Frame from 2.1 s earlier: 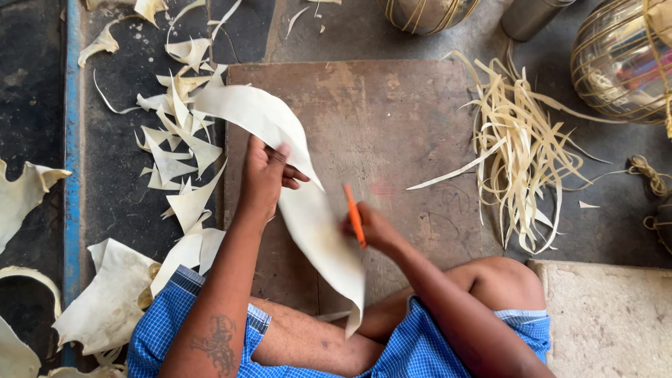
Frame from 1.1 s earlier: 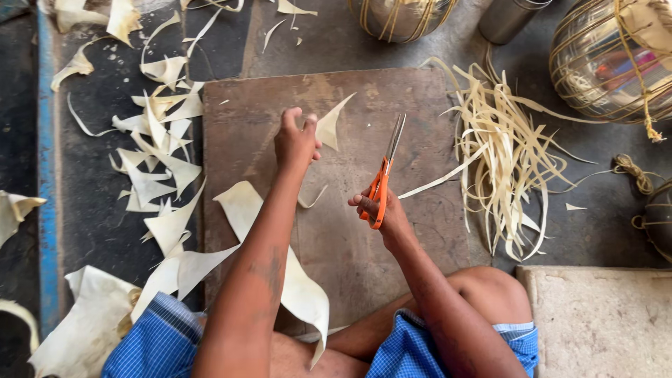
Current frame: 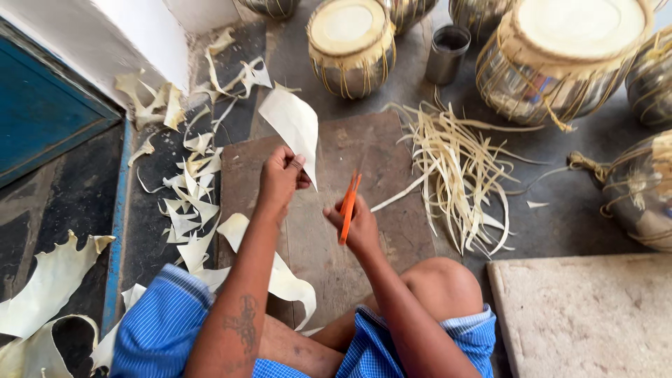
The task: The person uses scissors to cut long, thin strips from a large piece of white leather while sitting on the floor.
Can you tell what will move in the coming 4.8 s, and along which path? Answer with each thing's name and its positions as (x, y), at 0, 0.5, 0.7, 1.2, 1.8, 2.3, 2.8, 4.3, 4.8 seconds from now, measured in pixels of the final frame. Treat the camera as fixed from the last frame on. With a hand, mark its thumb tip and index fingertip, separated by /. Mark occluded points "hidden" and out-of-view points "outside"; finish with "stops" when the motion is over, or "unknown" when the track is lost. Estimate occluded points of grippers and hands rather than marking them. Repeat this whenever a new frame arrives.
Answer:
orange-handled scissors: (351, 197) (310, 222) (309, 221) (312, 222) (315, 223) (316, 223) (318, 226) (323, 227) (324, 227)
curved, pointed white leather piece: (296, 124) (269, 140) (268, 145) (267, 145) (263, 144) (274, 148) (283, 161) (301, 176) (306, 182)
left hand: (305, 157)/(304, 163) (287, 173)/(285, 175) (286, 176)/(284, 179) (288, 178)/(284, 182) (285, 177)/(282, 178) (290, 180)/(288, 182) (292, 188)/(291, 193) stops
right hand: (324, 209)/(341, 208) (297, 246)/(312, 245) (298, 243)/(311, 243) (302, 239)/(317, 242) (308, 244)/(319, 244) (309, 247)/(319, 245) (311, 249)/(322, 247) (315, 249)/(323, 248) (318, 251)/(324, 250)

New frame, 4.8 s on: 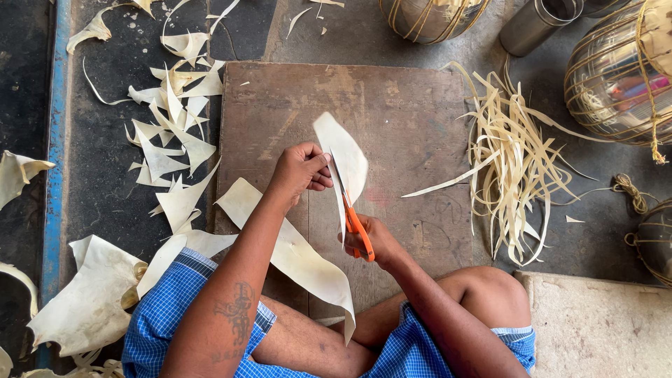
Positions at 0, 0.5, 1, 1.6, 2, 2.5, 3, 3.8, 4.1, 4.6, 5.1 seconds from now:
curved, pointed white leather piece: (345, 155) (345, 158) (333, 153) (333, 155) (337, 154) (335, 154) (337, 164) (338, 186) (333, 196) (320, 204) (320, 207)
thin white leather strip: hidden hidden hidden hidden hidden hidden hidden hidden hidden (323, 229) (337, 225)

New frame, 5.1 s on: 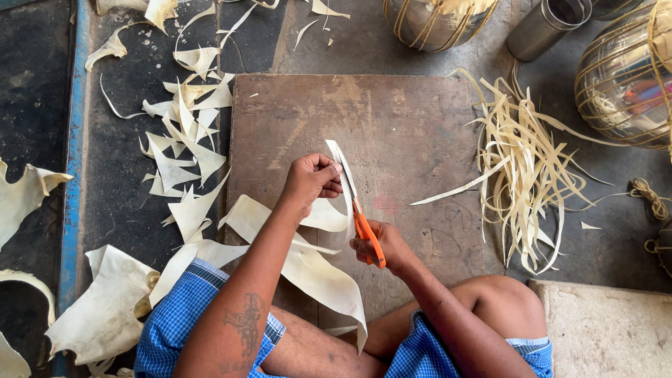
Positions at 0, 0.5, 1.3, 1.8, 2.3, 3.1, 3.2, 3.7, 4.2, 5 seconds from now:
orange-handled scissors: (359, 217) (359, 217) (358, 215) (358, 218) (392, 190) (514, 178) (466, 177) (433, 167) (351, 220) (354, 218)
curved, pointed white leather piece: (330, 215) (330, 216) (335, 218) (333, 208) (348, 206) (329, 159) (352, 172) (368, 146) (317, 107) (306, 105)
thin white leather strip: (346, 233) (318, 235) (318, 240) (330, 233) (361, 230) hidden hidden hidden hidden hidden
left hand: (338, 164)/(336, 168) (340, 165)/(339, 171) (344, 169)/(338, 170) (338, 169)/(336, 178) (349, 178)/(350, 187) (337, 175)/(331, 176) (351, 167)/(351, 170) (376, 188)/(378, 183) (331, 154)/(329, 149) (325, 149)/(320, 149)
right hand: (350, 242)/(357, 240) (348, 240)/(357, 238) (341, 234)/(353, 236) (342, 236)/(352, 236) (359, 222)/(371, 213) (476, 183)/(484, 181) (433, 188)/(434, 185) (394, 186)/(399, 180) (338, 251)/(349, 244) (349, 249)/(357, 245)

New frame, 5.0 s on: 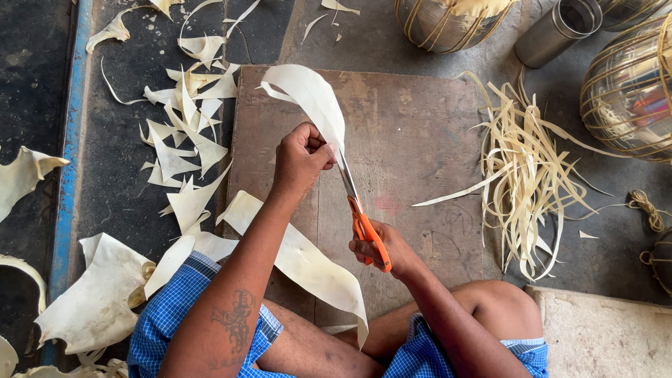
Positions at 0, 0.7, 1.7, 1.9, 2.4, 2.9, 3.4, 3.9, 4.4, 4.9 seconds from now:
curved, pointed white leather piece: (317, 99) (326, 116) (345, 131) (347, 142) (355, 153) (356, 160) (347, 144) (342, 151) (341, 153) (348, 165)
left hand: (333, 144)/(329, 144) (334, 148)/(332, 151) (337, 153)/(334, 164) (335, 154)/(333, 165) (340, 156)/(336, 164) (340, 159)/(337, 168) (339, 153)/(337, 159) (334, 150)/(332, 155) (334, 148)/(331, 153) (344, 158)/(342, 163)

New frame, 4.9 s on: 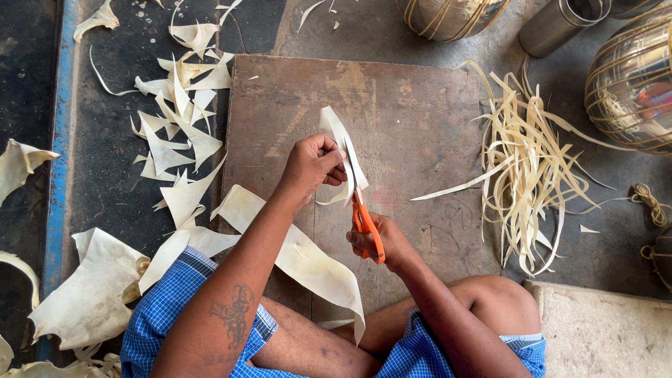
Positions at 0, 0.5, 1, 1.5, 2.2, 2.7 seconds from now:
curved, pointed white leather piece: (346, 158) (348, 173) (336, 193) (334, 191) (331, 192) (333, 198)

